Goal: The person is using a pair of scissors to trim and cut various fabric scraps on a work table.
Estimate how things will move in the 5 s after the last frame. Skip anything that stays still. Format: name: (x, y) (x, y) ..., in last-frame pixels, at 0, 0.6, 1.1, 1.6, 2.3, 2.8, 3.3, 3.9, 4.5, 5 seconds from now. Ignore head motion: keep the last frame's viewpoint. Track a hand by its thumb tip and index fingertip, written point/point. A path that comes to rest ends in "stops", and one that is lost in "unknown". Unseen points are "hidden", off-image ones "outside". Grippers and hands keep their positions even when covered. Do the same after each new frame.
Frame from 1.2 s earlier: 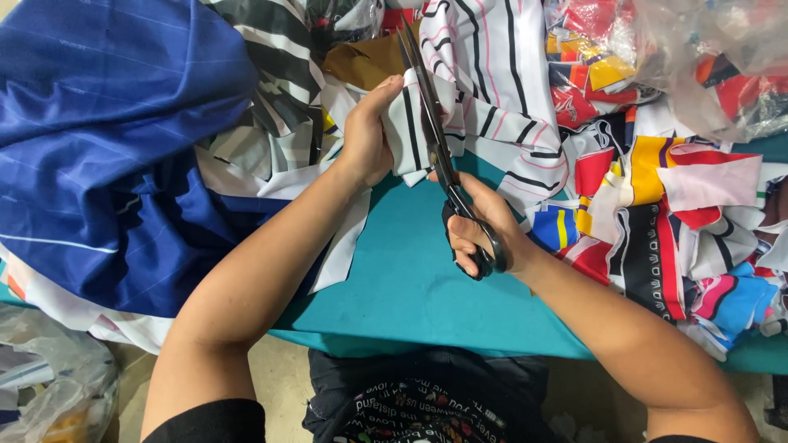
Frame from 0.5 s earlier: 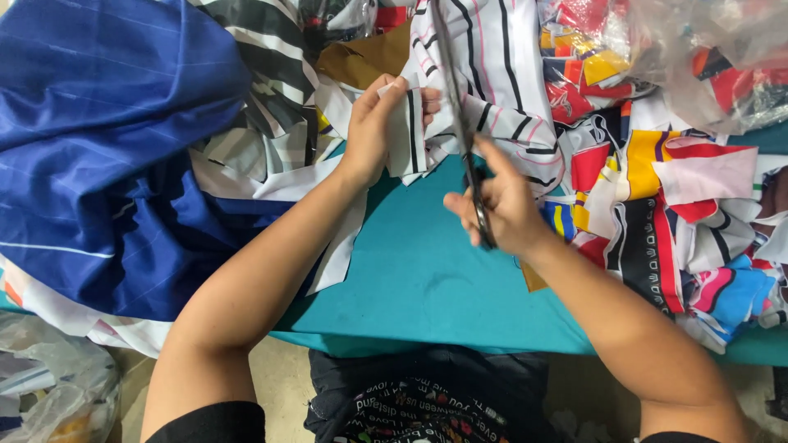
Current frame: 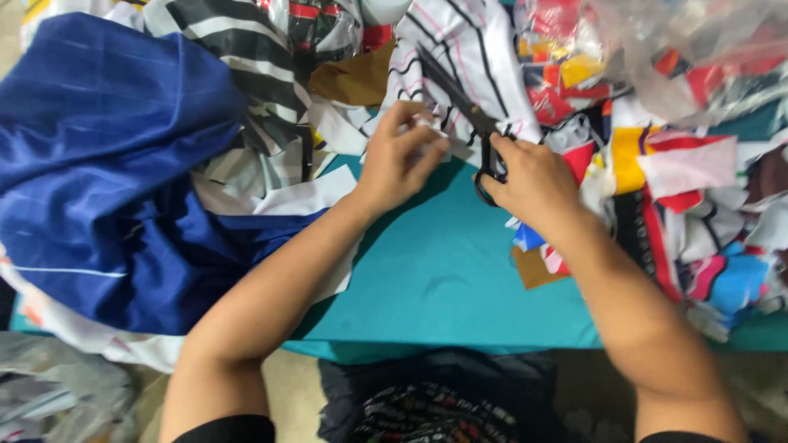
white fabric strip with black stripes: (425, 128) (435, 134) (518, 200) (458, 143) (502, 169) (508, 166) (499, 166) (480, 166) (479, 174) (479, 177)
left hand: (447, 139)/(437, 146) (467, 188)/(459, 186) (526, 213)/(523, 206) (402, 93)/(396, 98) (514, 192)/(521, 136) (514, 187)/(524, 141) (499, 164)/(500, 157) (458, 134)/(460, 134) (464, 142)/(480, 135) (465, 142)/(481, 138)
right hand: (483, 176)/(494, 137) (510, 171)/(522, 156) (505, 156)/(488, 129) (508, 176)/(484, 171) (496, 159)/(499, 187) (494, 164)/(495, 181) (488, 172)/(494, 192) (476, 174)/(479, 184) (471, 183)/(485, 198) (470, 184)/(492, 195)

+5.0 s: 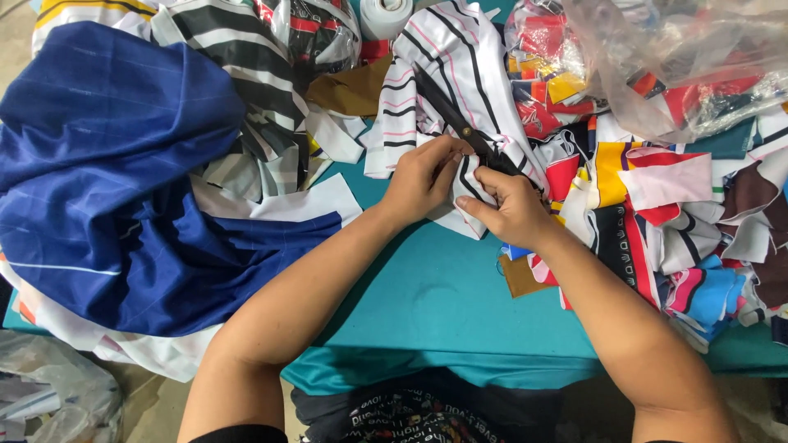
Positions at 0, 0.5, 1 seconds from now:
left hand: (455, 154)/(471, 150) (461, 158)/(475, 155) (427, 137)/(442, 131)
right hand: (460, 195)/(481, 206) (467, 192)/(494, 208) (484, 202)/(469, 193)

